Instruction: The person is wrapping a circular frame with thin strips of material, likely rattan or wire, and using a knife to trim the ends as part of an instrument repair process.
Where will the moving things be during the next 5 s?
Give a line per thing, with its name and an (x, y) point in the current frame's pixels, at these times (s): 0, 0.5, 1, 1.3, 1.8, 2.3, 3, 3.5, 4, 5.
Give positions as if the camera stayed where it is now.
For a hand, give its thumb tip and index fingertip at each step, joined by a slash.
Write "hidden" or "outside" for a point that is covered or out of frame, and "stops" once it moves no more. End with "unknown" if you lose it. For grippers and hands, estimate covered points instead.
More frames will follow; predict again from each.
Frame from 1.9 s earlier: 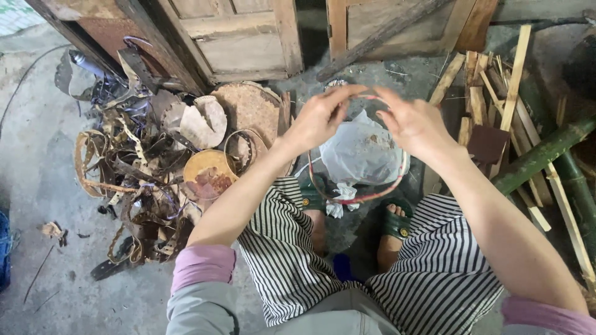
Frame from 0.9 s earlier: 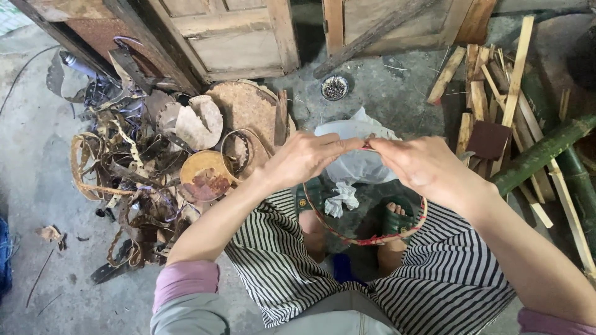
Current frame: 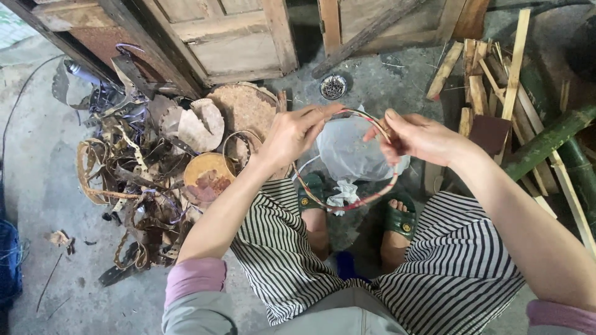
thin bamboo hoop wrapped with red string: (346, 159) (360, 151) (365, 122) (359, 125) (364, 129) (364, 128) (366, 145) (353, 154) (347, 158) (349, 147)
left hand: (324, 119)/(343, 110) (334, 110)/(347, 92) (299, 78)/(314, 113) (305, 88)/(292, 116) (307, 93)/(291, 119) (306, 93)/(290, 119) (326, 108)/(307, 137) (324, 105)/(305, 132) (323, 102)/(302, 127) (312, 98)/(325, 104)
right hand: (389, 110)/(375, 141) (396, 109)/(384, 126) (419, 91)/(401, 105) (414, 100)/(398, 121) (419, 106)/(397, 122) (419, 106)/(397, 120) (424, 92)/(376, 146) (391, 115)/(360, 147) (386, 131)/(363, 164) (383, 122)/(349, 131)

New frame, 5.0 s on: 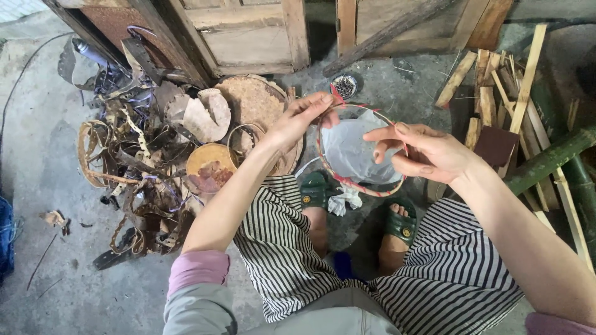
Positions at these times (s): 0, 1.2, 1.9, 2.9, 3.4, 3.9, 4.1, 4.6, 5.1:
thin bamboo hoop wrapped with red string: (363, 150) (365, 157) (366, 157) (366, 161) (376, 164) (359, 89) (364, 81) (393, 87) (407, 92)
left hand: (330, 97)/(342, 104) (348, 120)/(351, 113) (353, 128)/(351, 139) (359, 110)/(349, 132) (378, 111)/(357, 134) (296, 56)/(292, 88) (296, 52)/(294, 89) (317, 67)/(309, 104) (335, 80)/(323, 115)
right hand: (400, 127)/(365, 133) (401, 130)/(376, 142) (384, 144)/(396, 173) (396, 123)/(376, 135) (394, 120)/(392, 133) (471, 63)/(406, 71) (443, 61)/(393, 76) (483, 56)/(454, 89) (493, 52)/(463, 86)

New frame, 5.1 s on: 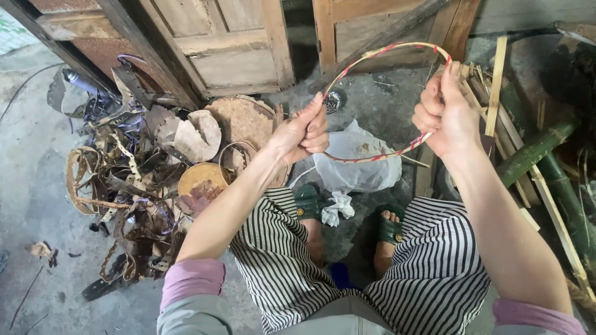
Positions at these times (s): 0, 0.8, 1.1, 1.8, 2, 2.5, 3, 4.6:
thin bamboo hoop wrapped with red string: (384, 102) (367, 111) (360, 121) (357, 120) (357, 121) (366, 120) (434, 158) hidden
left hand: (319, 96)/(310, 128) (296, 86)/(329, 85) (302, 85)/(315, 113) (302, 85)/(308, 111) (295, 81)/(320, 103) (311, 105)/(327, 107) (251, 110)/(254, 95) (339, 98)/(391, 74)
right hand: (455, 64)/(433, 95) (440, 74)/(407, 98) (439, 75)/(394, 99) (421, 78)/(387, 104) (420, 79)/(388, 103) (409, 100)/(399, 101) (457, 156)/(454, 143) (407, 133)/(428, 95)

